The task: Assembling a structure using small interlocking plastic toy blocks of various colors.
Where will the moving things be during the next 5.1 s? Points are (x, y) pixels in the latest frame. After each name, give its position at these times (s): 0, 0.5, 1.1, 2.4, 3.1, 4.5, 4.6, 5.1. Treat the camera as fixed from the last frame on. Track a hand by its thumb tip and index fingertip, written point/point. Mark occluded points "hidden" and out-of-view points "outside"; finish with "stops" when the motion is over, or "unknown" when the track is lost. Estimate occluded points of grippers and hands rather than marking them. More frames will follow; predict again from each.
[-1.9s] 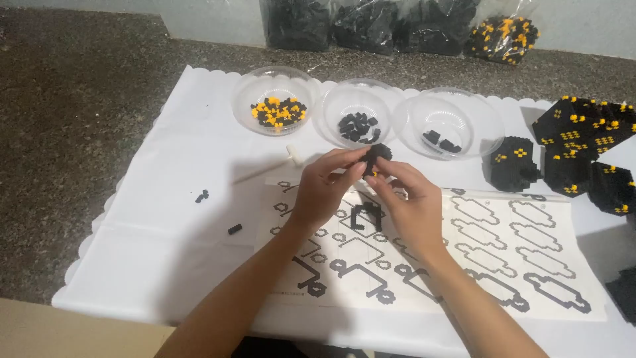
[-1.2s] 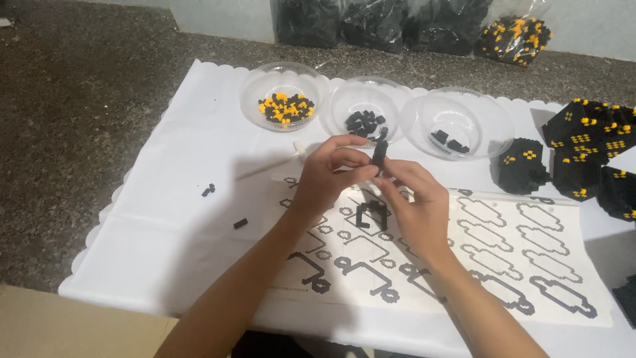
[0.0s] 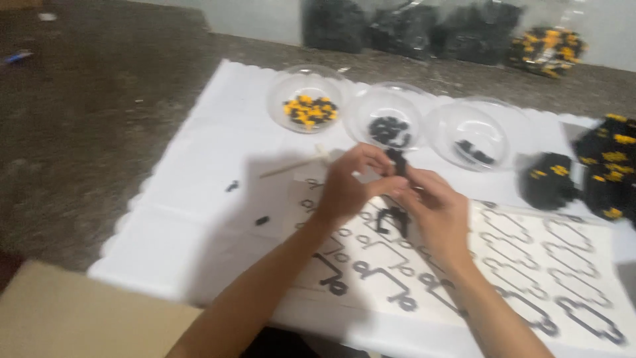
thick black block ring with yellow studs: (396, 163) (397, 157) (403, 166) (395, 166) (396, 169) (367, 158) (366, 160) (364, 165)
thin black block ring with one yellow stud: (400, 163) (402, 157) (407, 165) (398, 166) (400, 168) (416, 168) (416, 172) (423, 178)
left hand: (406, 184)/(385, 166) (400, 162)/(389, 149) (383, 159)/(379, 150) (383, 158)/(375, 147) (385, 157)/(383, 149) (373, 157)/(389, 156) (374, 158)/(386, 158) (375, 162)/(388, 158)
right hand: (395, 195)/(407, 170) (398, 190)/(412, 155) (424, 171)/(420, 162) (414, 177)/(407, 169) (408, 179)/(402, 168) (427, 174)/(420, 159) (426, 180)/(412, 161) (419, 189)/(406, 163)

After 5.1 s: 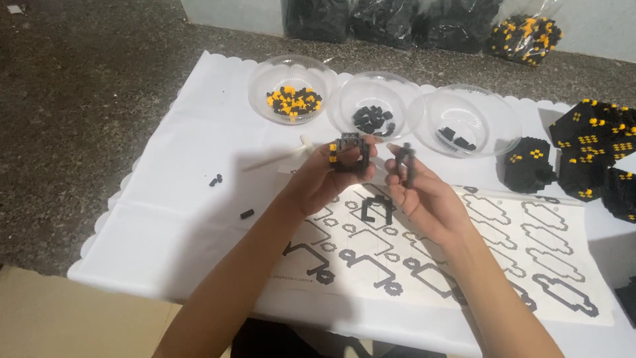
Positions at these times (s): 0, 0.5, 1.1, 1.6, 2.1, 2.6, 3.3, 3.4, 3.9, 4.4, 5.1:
thick black block ring with yellow studs: (349, 154) (355, 161) (359, 166) (359, 167) (359, 167) (360, 166) (361, 166) (359, 166) (330, 165) (350, 170) (351, 161)
thin black block ring with one yellow stud: (407, 165) (414, 179) (414, 183) (413, 183) (413, 182) (413, 181) (416, 181) (416, 180) (392, 163) (396, 166) (398, 164)
left hand: (359, 151)/(372, 146) (367, 160)/(377, 156) (373, 167)/(373, 171) (375, 167)/(376, 171) (375, 167)/(379, 169) (378, 165)/(382, 167) (378, 163)/(381, 168) (377, 162)/(381, 168) (322, 162)/(327, 147) (344, 167)/(340, 150) (248, 172)/(249, 162)
right hand: (403, 176)/(390, 151) (402, 180)/(387, 158) (399, 182)/(383, 161) (398, 183)/(383, 163) (400, 182)/(383, 161) (400, 183)/(384, 162) (403, 184)/(388, 163) (404, 184)/(389, 164) (406, 171)/(410, 154) (403, 170)/(405, 153) (379, 216)/(377, 188)

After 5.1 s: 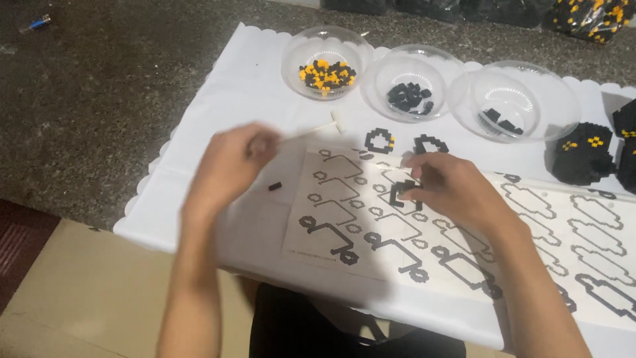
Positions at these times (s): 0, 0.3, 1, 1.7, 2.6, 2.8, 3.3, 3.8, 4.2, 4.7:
open C-shaped black block frame: (404, 195) (405, 202) (421, 200) (403, 200) (400, 200) (399, 200) (401, 200) (401, 198) (403, 184) (405, 170)
small oblong black block: (275, 186) (278, 180) (284, 176) (289, 173) stops
left hand: (274, 148)/(276, 139) (273, 186)/(281, 166) (312, 173)/(316, 165) (318, 70)/(321, 74) (339, 68)/(349, 63) (337, 69)/(347, 58) (332, 76)/(345, 62) (331, 71)/(342, 57) (371, 118)/(387, 114) (374, 156)/(374, 159)
right hand: (407, 201)/(407, 171) (410, 199)/(403, 180) (419, 194)/(411, 175) (401, 197)/(390, 180) (398, 196)/(388, 178) (399, 195)/(388, 177) (401, 197)/(390, 178) (406, 196)/(396, 176) (418, 188)/(403, 170) (425, 176)/(416, 157)

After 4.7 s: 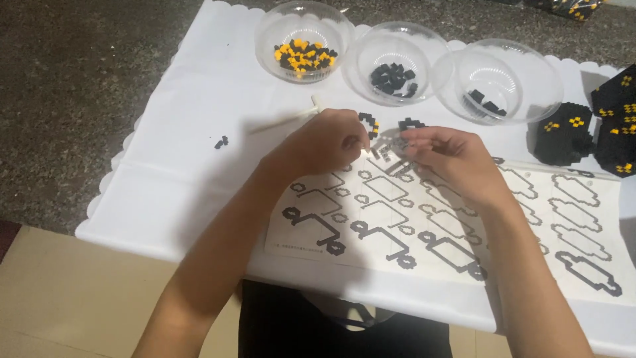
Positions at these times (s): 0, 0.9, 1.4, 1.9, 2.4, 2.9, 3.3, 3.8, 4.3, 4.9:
open C-shaped black block frame: (392, 156) (396, 149) (402, 151) (389, 160) (398, 144) (400, 128) (402, 115) (408, 108) (405, 109) (410, 107)
left hand: (359, 142)/(360, 145) (389, 152)/(404, 122) (385, 151)/(403, 127) (384, 132)/(390, 128) (382, 141)/(389, 121) (380, 123)/(386, 118) (379, 111)/(385, 106) (384, 121)/(387, 114) (389, 127)/(391, 114) (385, 123)/(387, 123)
right hand: (413, 162)/(403, 142) (402, 150)/(394, 142) (401, 152)/(392, 145) (395, 159)/(392, 147) (411, 146)/(408, 127) (397, 139)/(394, 126) (397, 144)/(394, 134) (413, 131)/(410, 125) (409, 135)/(408, 130) (410, 134)/(412, 131)

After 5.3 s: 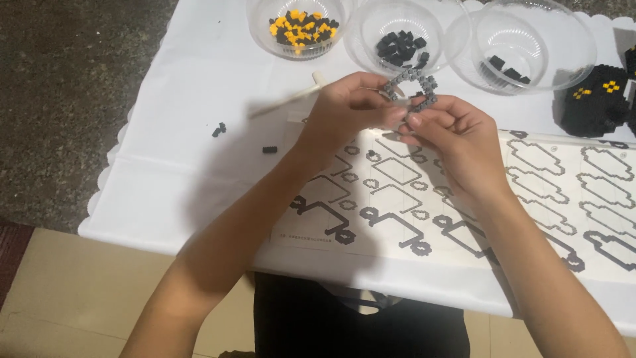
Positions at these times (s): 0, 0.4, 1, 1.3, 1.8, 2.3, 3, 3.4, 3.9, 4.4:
left hand: (401, 111)/(390, 85) (403, 106)/(400, 95) (404, 111)/(393, 92) (398, 108)/(384, 87) (404, 105)/(403, 99) (403, 109)/(400, 92) stops

